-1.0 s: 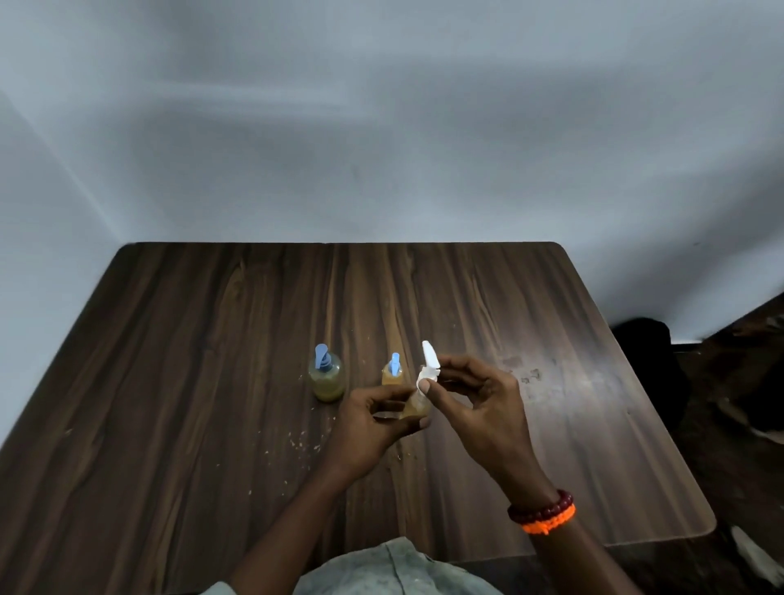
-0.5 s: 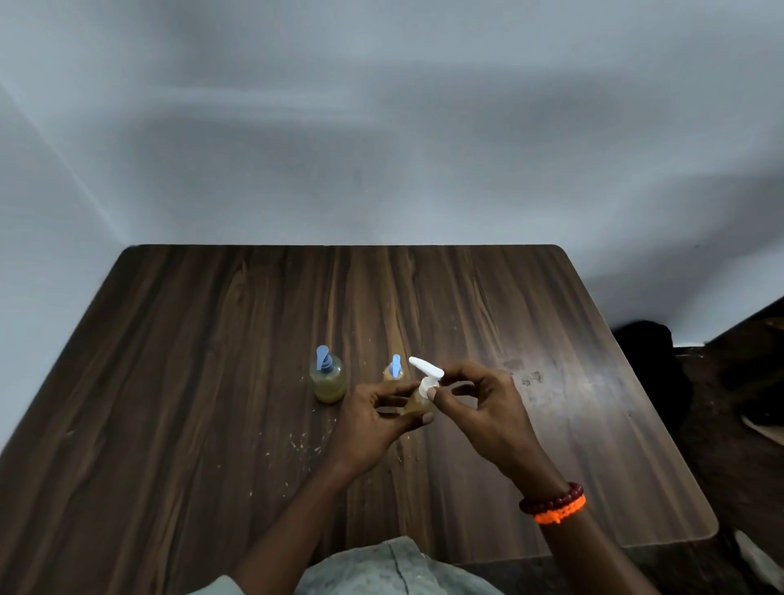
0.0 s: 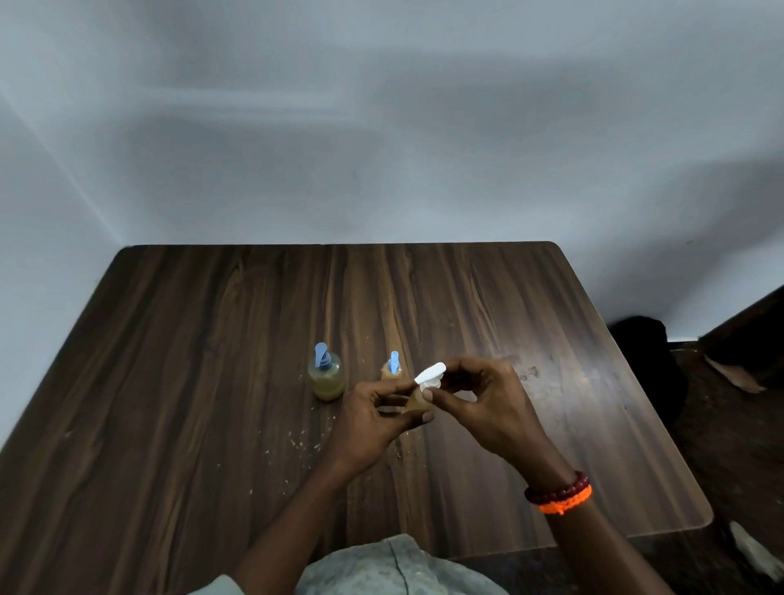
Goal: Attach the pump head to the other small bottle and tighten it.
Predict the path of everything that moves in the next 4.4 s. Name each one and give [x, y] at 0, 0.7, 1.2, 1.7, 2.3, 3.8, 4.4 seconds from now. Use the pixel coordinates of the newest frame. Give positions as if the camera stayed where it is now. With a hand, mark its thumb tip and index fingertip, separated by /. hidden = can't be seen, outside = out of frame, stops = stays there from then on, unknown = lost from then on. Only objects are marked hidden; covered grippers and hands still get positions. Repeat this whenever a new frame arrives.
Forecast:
white pump head: [430, 377] [442, 377] [431, 369] [435, 366] stops
right hand: [429, 391]/[428, 371] [430, 390]/[427, 375] [426, 392]/[449, 343] [424, 391]/[470, 326] [421, 390]/[450, 338] [423, 391]/[452, 335] [421, 394]/[449, 327]

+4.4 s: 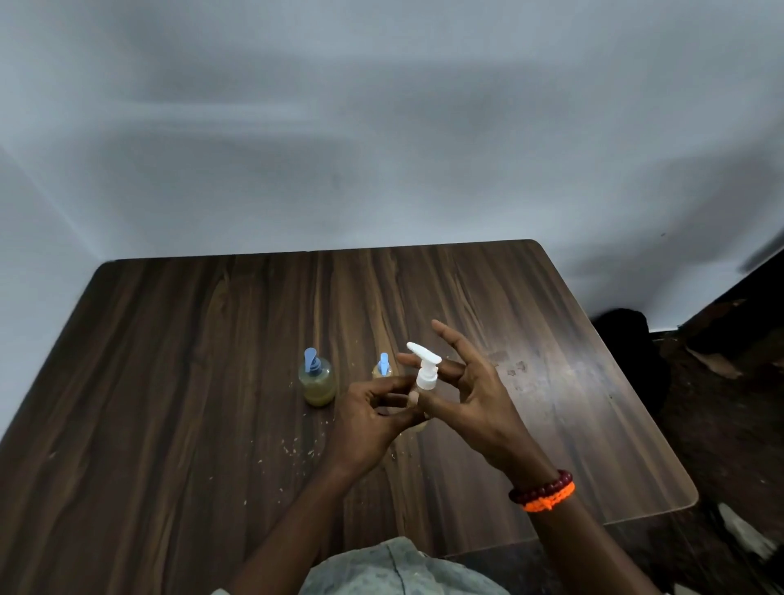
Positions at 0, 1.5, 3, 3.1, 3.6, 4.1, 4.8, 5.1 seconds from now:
white pump head: [426, 364] [426, 364] [425, 367] [430, 365] [431, 362] [461, 358] stops
small clear bottle of yellow liquid: [416, 404] [415, 398] [411, 397] [411, 394] [413, 393] [446, 384] [461, 374] [459, 375]
left hand: [429, 403]/[428, 372] [427, 400]/[427, 370] [429, 401]/[421, 366] [428, 398]/[423, 364] [428, 394]/[423, 362] [456, 386]/[451, 364] [456, 379]/[459, 364] [451, 376]/[456, 363]
right hand: [410, 391]/[435, 324] [410, 382]/[441, 327] [417, 383]/[439, 324] [411, 385]/[435, 324] [414, 387]/[436, 322] [438, 383]/[453, 370] [462, 368]/[467, 368] [458, 370]/[462, 366]

